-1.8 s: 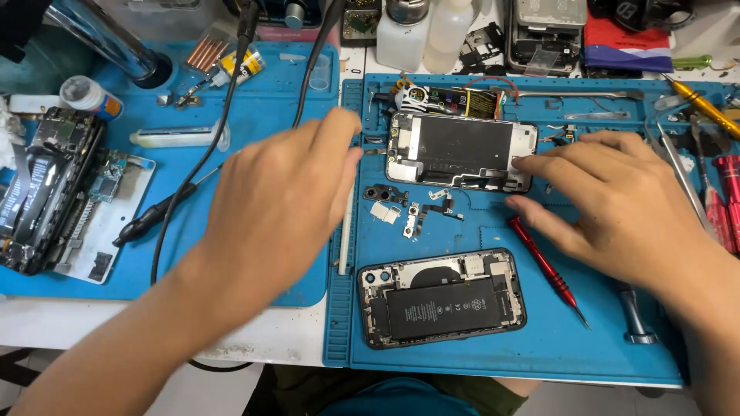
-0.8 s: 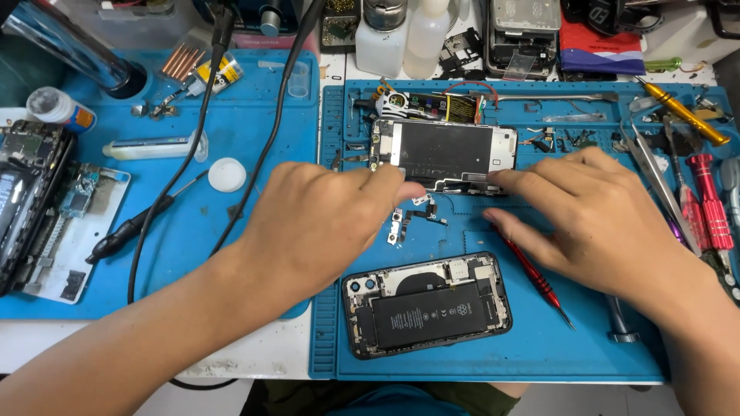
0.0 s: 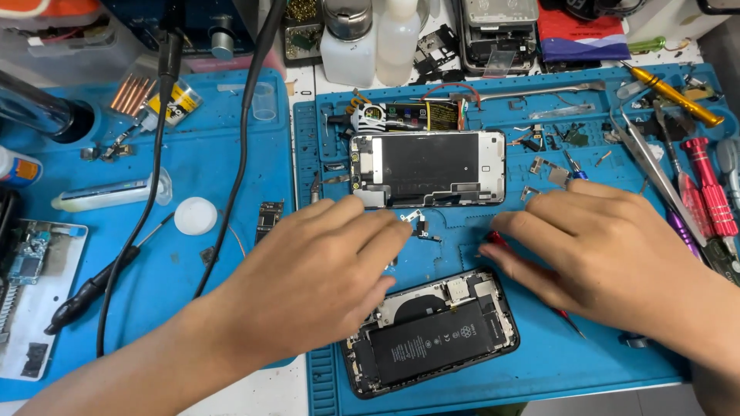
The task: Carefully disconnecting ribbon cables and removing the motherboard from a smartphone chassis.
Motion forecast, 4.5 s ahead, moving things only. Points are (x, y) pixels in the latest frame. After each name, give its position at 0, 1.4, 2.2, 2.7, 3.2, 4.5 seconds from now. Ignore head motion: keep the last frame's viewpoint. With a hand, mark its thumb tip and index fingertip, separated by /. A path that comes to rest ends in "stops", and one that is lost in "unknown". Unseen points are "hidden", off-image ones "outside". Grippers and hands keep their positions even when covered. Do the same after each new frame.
black flex cable with sensor module: (421, 231) (448, 248) (430, 290) (427, 302) (434, 301) (433, 287)
small silver metal bracket: hidden hidden (472, 284) (456, 291) (444, 293) (434, 272)
left hand: (391, 284)/(401, 235) (398, 281)/(446, 247) (410, 317)/(457, 246) (409, 317)/(458, 275) (432, 302)/(441, 303) (424, 283)/(430, 284)
right hand: (486, 252)/(506, 231) (456, 284)/(468, 251) (492, 282)/(468, 272) (473, 298)/(468, 276) (469, 310)/(463, 291) (459, 300)/(458, 283)

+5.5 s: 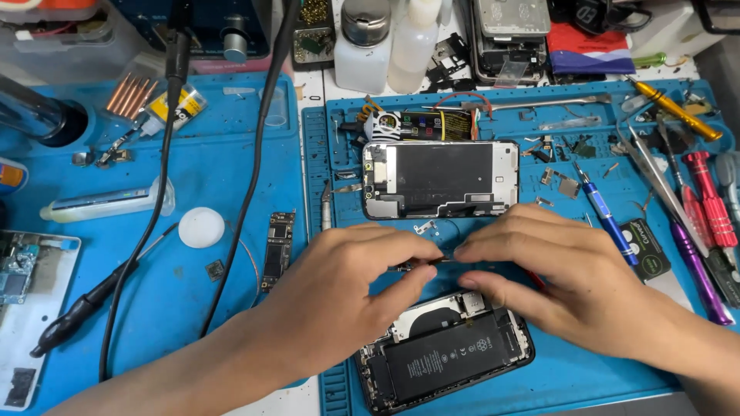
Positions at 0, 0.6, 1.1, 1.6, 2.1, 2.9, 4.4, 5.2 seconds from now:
black flex cable with sensor module: (419, 263) (453, 287) (454, 287) (453, 293) (460, 305) (445, 297) (452, 293) (455, 294)
small silver metal bracket: (446, 260) (460, 284) (459, 281) (456, 286) (460, 295) (454, 286) stops
left hand: (433, 272)/(443, 257) (448, 290)/(451, 288) (448, 296)/(456, 297) (450, 302)/(462, 295) (451, 307)/(459, 303) (441, 294)/(442, 293) (448, 292)/(449, 300) (450, 292)/(464, 298)
right hand: (468, 288)/(461, 263) (460, 295)/(471, 279) (461, 290)/(477, 281) (465, 288)/(476, 278) (469, 295)/(476, 285) (455, 318)/(459, 277) (465, 300)/(449, 272) (464, 303)/(458, 280)

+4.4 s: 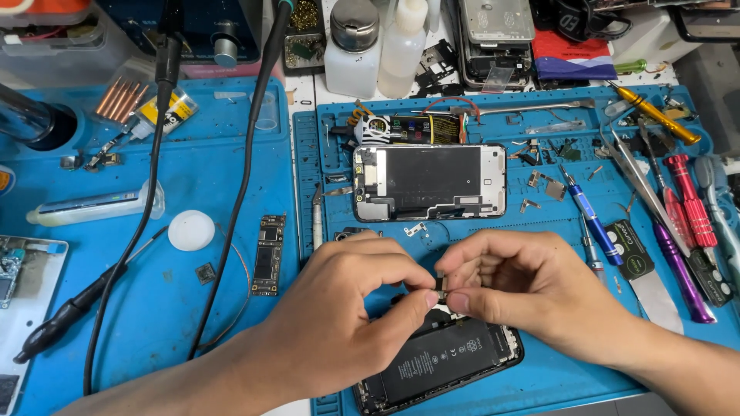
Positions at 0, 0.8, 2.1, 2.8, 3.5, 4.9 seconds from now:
black flex cable with sensor module: (441, 294) (444, 294) (444, 311) (444, 300) (435, 331) (440, 323)
small silver metal bracket: (443, 290) (445, 290) (450, 300) (448, 291) (447, 307) (465, 292)
left hand: (435, 292)/(437, 300) (438, 292)/(452, 298) (441, 296)/(451, 314) (438, 292)/(452, 289) (437, 304)/(450, 317) (442, 296)/(453, 309)
right hand: (453, 300)/(438, 274) (452, 304)/(446, 281) (450, 316)/(464, 301) (458, 303)/(456, 291) (457, 311)/(454, 304) (484, 290)/(476, 283)

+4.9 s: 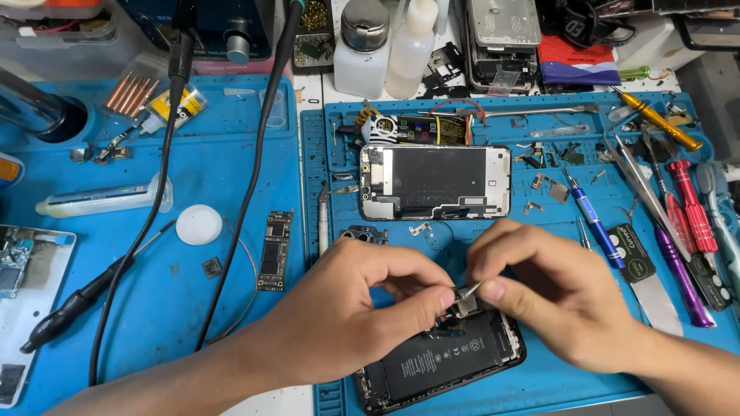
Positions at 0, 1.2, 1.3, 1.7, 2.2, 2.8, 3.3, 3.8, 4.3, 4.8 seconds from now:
black flex cable with sensor module: (446, 320) hidden hidden (426, 291) (422, 288) (418, 284) (405, 253) (383, 264) stops
small silver metal bracket: (471, 290) (465, 275) (463, 276) (460, 278) (458, 292) hidden hidden (493, 232) (499, 225) hidden
left hand: (449, 293)/(458, 307) (411, 258)/(409, 269) (414, 269)/(403, 280) (433, 302)/(423, 290) (444, 295)/(446, 293) (407, 282)/(427, 269) (393, 247)/(387, 252) (400, 232)/(414, 198) (302, 283)/(317, 272) (287, 250)/(257, 244)
right hand: (489, 289)/(482, 281) (479, 276)/(482, 280) (479, 278)/(479, 277) (474, 284)/(470, 272) (465, 305)/(460, 291) (490, 263)/(490, 260) (489, 267)/(481, 254) (502, 254)/(512, 229) (509, 246)/(495, 219) (497, 293)/(481, 284)

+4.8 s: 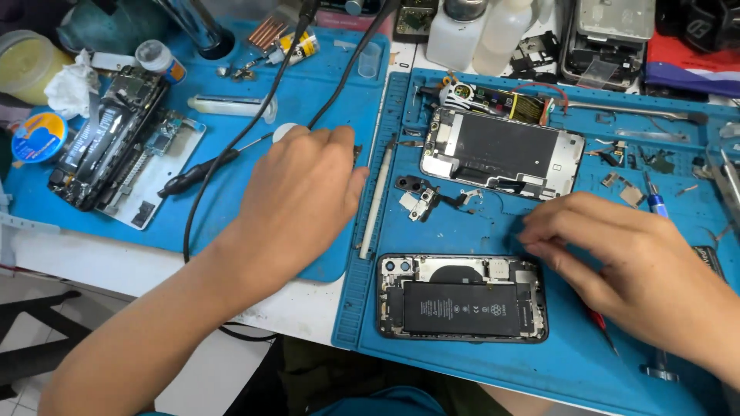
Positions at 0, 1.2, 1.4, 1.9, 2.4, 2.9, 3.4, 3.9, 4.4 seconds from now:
small silver metal bracket: hidden (520, 193) (513, 204) (534, 205) (534, 206) (512, 223) (490, 235) (486, 249) (495, 247)
narrow black phone motherboard: hidden (490, 205) (493, 208) (500, 226) (493, 230) (477, 199) (481, 201) stops
left hand: (360, 176)/(339, 164) (495, 211)/(510, 186) (497, 213)/(513, 189) (495, 219)/(516, 191) (493, 214)/(515, 185) (474, 175)/(482, 157) (475, 176)/(486, 155) (480, 184)/(497, 138) (483, 186)/(491, 160)
right hand: (541, 256)/(527, 246) (537, 206)/(533, 200) (522, 227)/(518, 215) (551, 221)/(553, 209) (549, 220)/(546, 211) (524, 234)/(523, 230) (506, 250)/(499, 233) (503, 260)/(504, 237) (515, 243)/(510, 235)

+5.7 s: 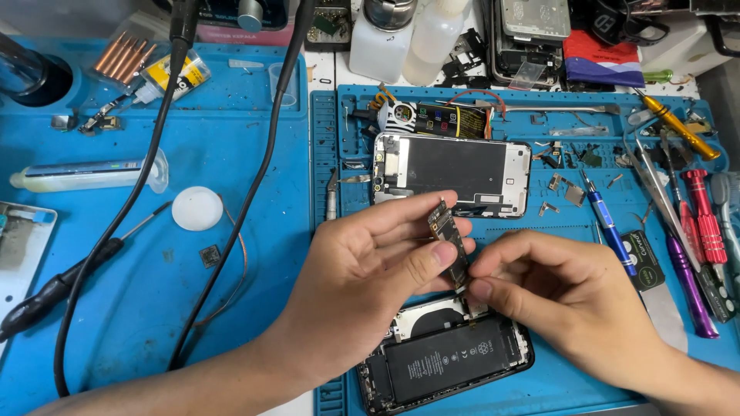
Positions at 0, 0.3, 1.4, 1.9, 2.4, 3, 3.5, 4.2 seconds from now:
small silver metal bracket: (465, 288) (468, 288) (474, 298) (469, 296) (470, 305) (482, 308) (486, 309) (488, 298)
narrow black phone motherboard: (450, 247) (454, 250) (461, 247) (448, 248) (452, 258) (462, 271) (466, 275) (469, 246)
left hand: (453, 251)/(456, 194) (455, 257)/(463, 201) (472, 304)/(464, 185) (465, 304)/(454, 184) (475, 313)/(447, 199) (471, 300)/(445, 227) (475, 304)/(451, 235) (483, 307)/(466, 176)
right hand: (477, 294)/(474, 279) (475, 292)/(475, 284) (485, 300)/(486, 278) (490, 302)/(481, 282) (500, 304)/(485, 298) (506, 301)/(500, 297) (506, 303)/(504, 298) (496, 308)/(502, 290)

